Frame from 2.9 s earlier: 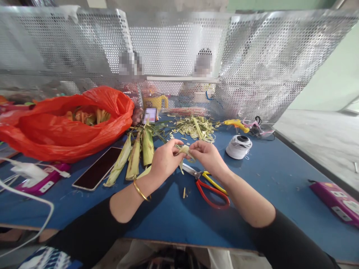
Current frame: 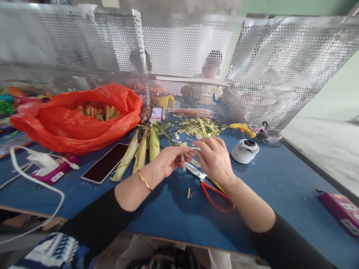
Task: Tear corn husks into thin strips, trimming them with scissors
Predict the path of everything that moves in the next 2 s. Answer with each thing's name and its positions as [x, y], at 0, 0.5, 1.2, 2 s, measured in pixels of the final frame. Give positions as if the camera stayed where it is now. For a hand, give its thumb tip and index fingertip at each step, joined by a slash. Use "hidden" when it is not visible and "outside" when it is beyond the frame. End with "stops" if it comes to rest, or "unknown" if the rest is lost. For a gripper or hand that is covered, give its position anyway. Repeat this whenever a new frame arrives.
left hand: [191, 149]/[190, 151] [195, 152]/[190, 149] [192, 149]/[192, 146] [198, 154]/[193, 151]
right hand: [196, 150]/[192, 150] [191, 156]/[188, 160] [198, 147]/[195, 149] [194, 153]/[199, 161]

